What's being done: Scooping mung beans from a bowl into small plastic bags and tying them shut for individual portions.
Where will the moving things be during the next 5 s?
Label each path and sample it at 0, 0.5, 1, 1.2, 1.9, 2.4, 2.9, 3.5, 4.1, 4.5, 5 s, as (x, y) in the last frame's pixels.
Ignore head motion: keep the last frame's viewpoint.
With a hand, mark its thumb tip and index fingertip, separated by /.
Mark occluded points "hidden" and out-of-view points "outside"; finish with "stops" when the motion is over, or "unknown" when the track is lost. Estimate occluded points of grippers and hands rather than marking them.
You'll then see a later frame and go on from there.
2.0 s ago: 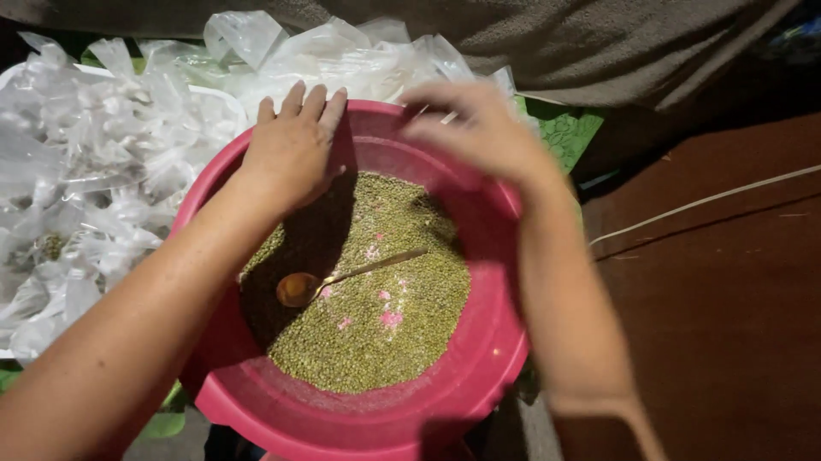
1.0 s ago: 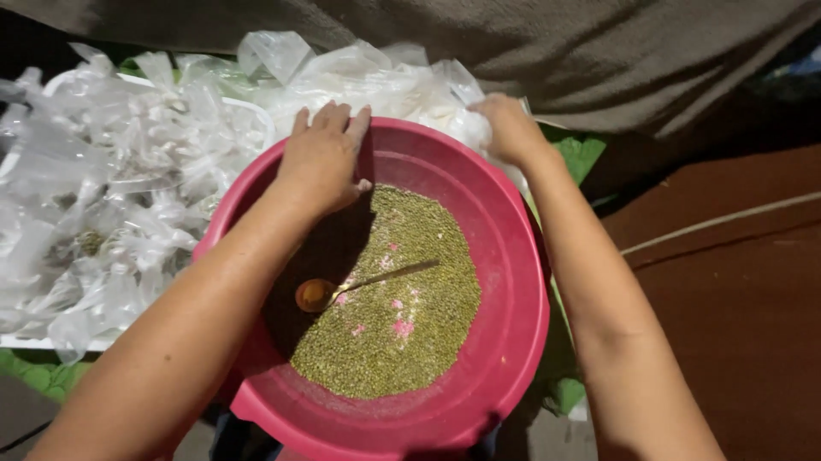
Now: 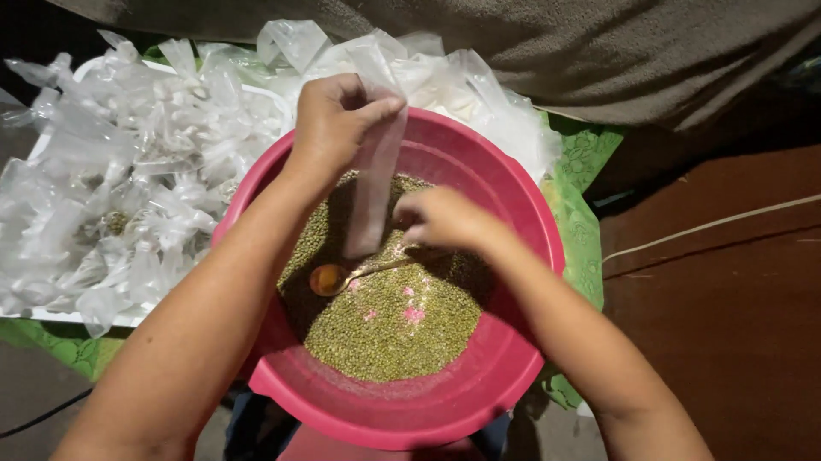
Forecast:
gold metal spoon: (364, 270) (363, 289) (383, 327) (391, 294) (534, 141) (498, 113) (489, 209) (507, 179) (468, 167) (372, 259) (372, 259)
narrow clear plastic bag: (376, 166) (346, 171) (342, 187) (351, 190) (377, 199) (383, 199) (374, 188) (377, 193) (370, 189) (371, 193) (400, 174)
left hand: (403, 101)/(390, 104) (371, 85)/(376, 91) (389, 125)/(371, 102) (393, 135)/(394, 102) (438, 157)/(429, 139) (434, 161)/(438, 112) (424, 144)/(422, 74) (418, 153)/(434, 90) (409, 134)/(406, 62) (419, 138)/(409, 72) (449, 177)/(448, 144)
right hand: (404, 236)/(395, 224) (377, 281)/(383, 270) (399, 313)/(405, 314) (392, 292)/(401, 300) (550, 152)/(538, 142) (515, 124)/(509, 112) (521, 228)/(511, 227) (525, 193)/(515, 182) (499, 186)/(482, 174) (430, 157)/(430, 120) (425, 140)/(430, 139)

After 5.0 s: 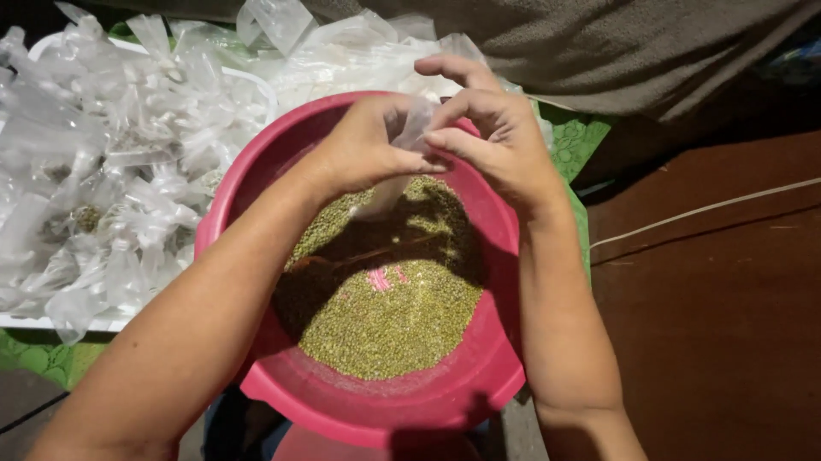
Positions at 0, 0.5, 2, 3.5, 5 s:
narrow clear plastic bag: (398, 166) (445, 136) (402, 118) (384, 102) (419, 113)
left hand: (448, 169)/(447, 135) (449, 145)/(439, 169) (374, 82)/(369, 87) (388, 88)/(393, 80) (410, 112)/(419, 105)
right hand: (425, 132)/(431, 130) (543, 62)/(542, 70) (432, 143)/(436, 144) (386, 128)/(376, 136) (434, 109)/(438, 135)

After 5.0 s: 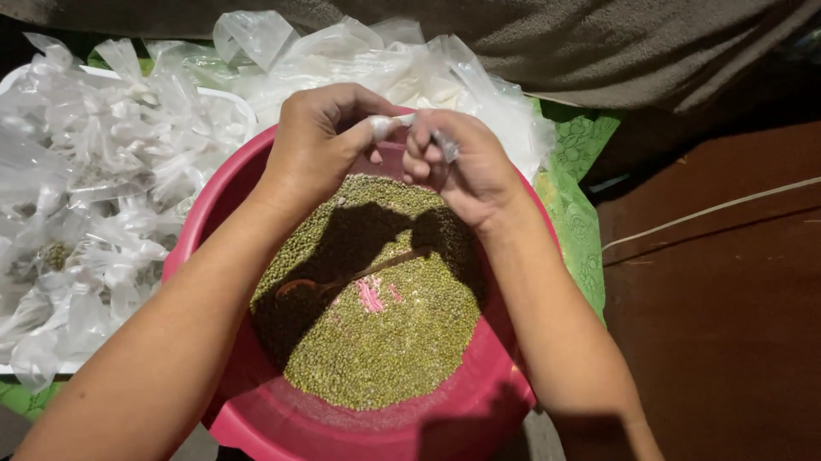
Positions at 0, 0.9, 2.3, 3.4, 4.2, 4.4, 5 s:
narrow clear plastic bag: (400, 124) (387, 135) (173, 46) hidden hidden hidden hidden
wider clear plastic bag: hidden hidden hidden hidden (469, 91) (483, 79) (367, 189)
left hand: (392, 123)/(400, 115) (394, 119)/(396, 136) (191, 102)/(165, 109) (355, 53)/(355, 48) (341, 96)/(334, 46) (369, 96)/(353, 55) (383, 84)/(379, 60)
right hand: (415, 119)/(420, 147) (391, 134)/(388, 131) (426, 299)/(417, 260) (424, 357)/(414, 318) (468, 108)/(467, 108) (488, 56)/(488, 55) (395, 162)/(403, 146)

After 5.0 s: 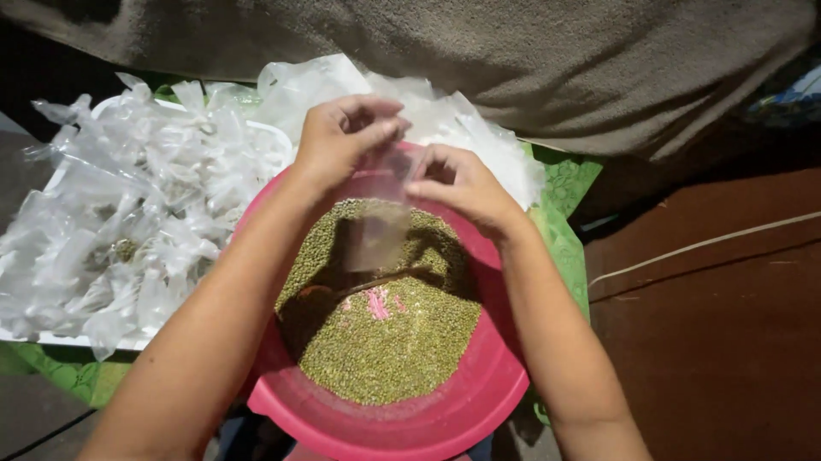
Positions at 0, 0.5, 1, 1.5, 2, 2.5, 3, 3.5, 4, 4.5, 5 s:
gold metal spoon: (362, 286) (362, 286) (362, 286) (362, 286) (362, 286) (368, 285) (381, 255) (417, 254) (447, 155) (429, 153) (427, 183)
wider clear plastic bag: (380, 205) (418, 191) (385, 171) (371, 230) (397, 225) (347, 201) (344, 207) (362, 231) (371, 241) (405, 231) (391, 247)
left hand: (398, 123)/(396, 104) (423, 213)/(421, 190) (334, 98)/(319, 84) (416, 181)/(400, 159) (423, 186)/(410, 152) (337, 97)/(338, 101) (345, 147)/(355, 139) (375, 159)/(387, 152) (385, 186)/(402, 161) (388, 173)/(399, 153) (416, 179)/(405, 173)
right hand: (404, 184)/(411, 171) (467, 124)/(473, 124) (446, 222)/(446, 215) (412, 182)/(412, 161) (420, 176)/(434, 172) (394, 270)/(393, 263) (410, 253)/(402, 257) (455, 249)/(445, 247) (500, 155)/(490, 159) (459, 153)/(487, 161) (465, 181)/(474, 194)

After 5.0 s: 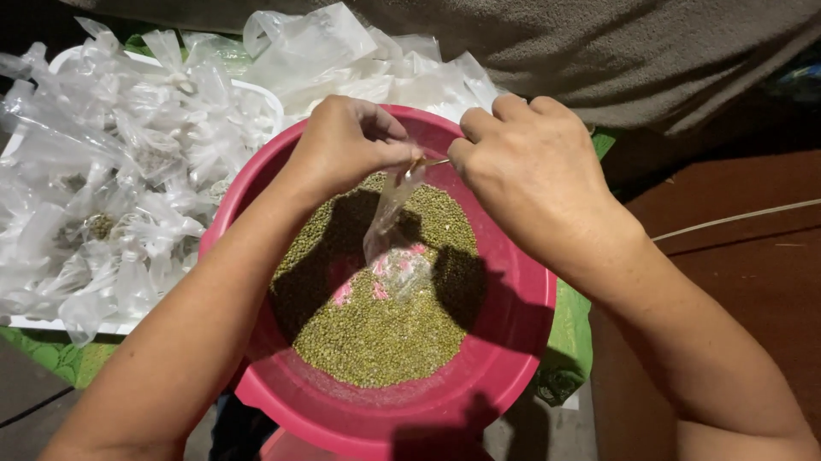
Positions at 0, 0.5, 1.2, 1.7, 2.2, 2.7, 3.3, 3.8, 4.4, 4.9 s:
gold metal spoon: (436, 161) (419, 291) (493, 180) (483, 161) (438, 295) (465, 230) (434, 286) (393, 316) stops
wider clear plastic bag: (393, 228) (388, 201) (396, 208) (395, 213) (398, 208) (391, 209) (396, 200) (397, 190) (410, 173) (416, 163)
left hand: (421, 153)/(409, 145) (383, 138)/(390, 134) (409, 160)/(425, 151) (400, 161)/(424, 149) (395, 159)/(412, 156) (415, 165)/(424, 160) (407, 151)/(426, 137) (403, 141)/(424, 107) (399, 89)/(406, 73) (449, 181)/(453, 161)
right hand: (478, 158)/(488, 174) (467, 277)/(455, 276) (551, 198)/(534, 181) (541, 166)/(531, 158) (479, 280)/(471, 276) (508, 235)/(496, 231) (474, 271)/(463, 270) (452, 169)/(459, 160) (446, 150)/(453, 150) (448, 130)/(458, 124)

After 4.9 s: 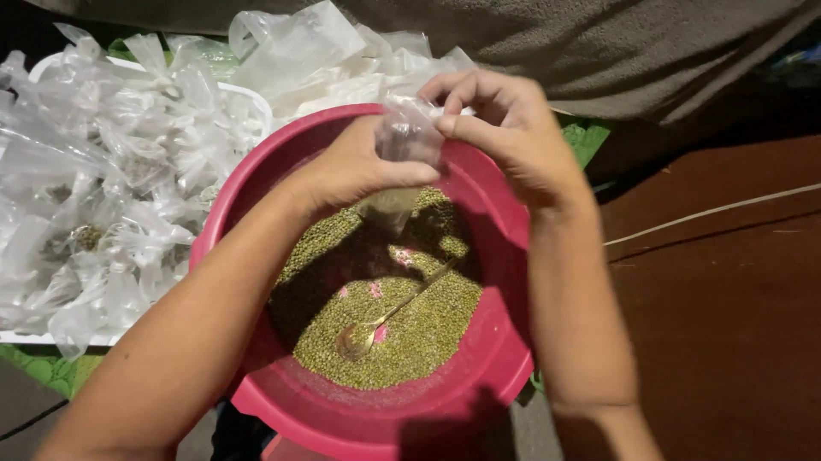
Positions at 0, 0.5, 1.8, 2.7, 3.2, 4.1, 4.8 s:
wider clear plastic bag: (405, 160) (448, 101) (385, 167) (387, 124) (354, 138) (354, 145) (385, 140)
left hand: (440, 177)/(444, 157) (425, 165)/(438, 174) (399, 121)/(400, 125) (389, 101)/(404, 103) (348, 66)/(350, 58) (380, 110)/(383, 110) (404, 120)/(402, 120)
right hand: (437, 126)/(446, 119) (415, 123)/(419, 119) (384, 167)/(382, 163) (383, 141)/(380, 146) (362, 155)/(359, 160) (397, 129)/(406, 117) (404, 134)/(409, 133)

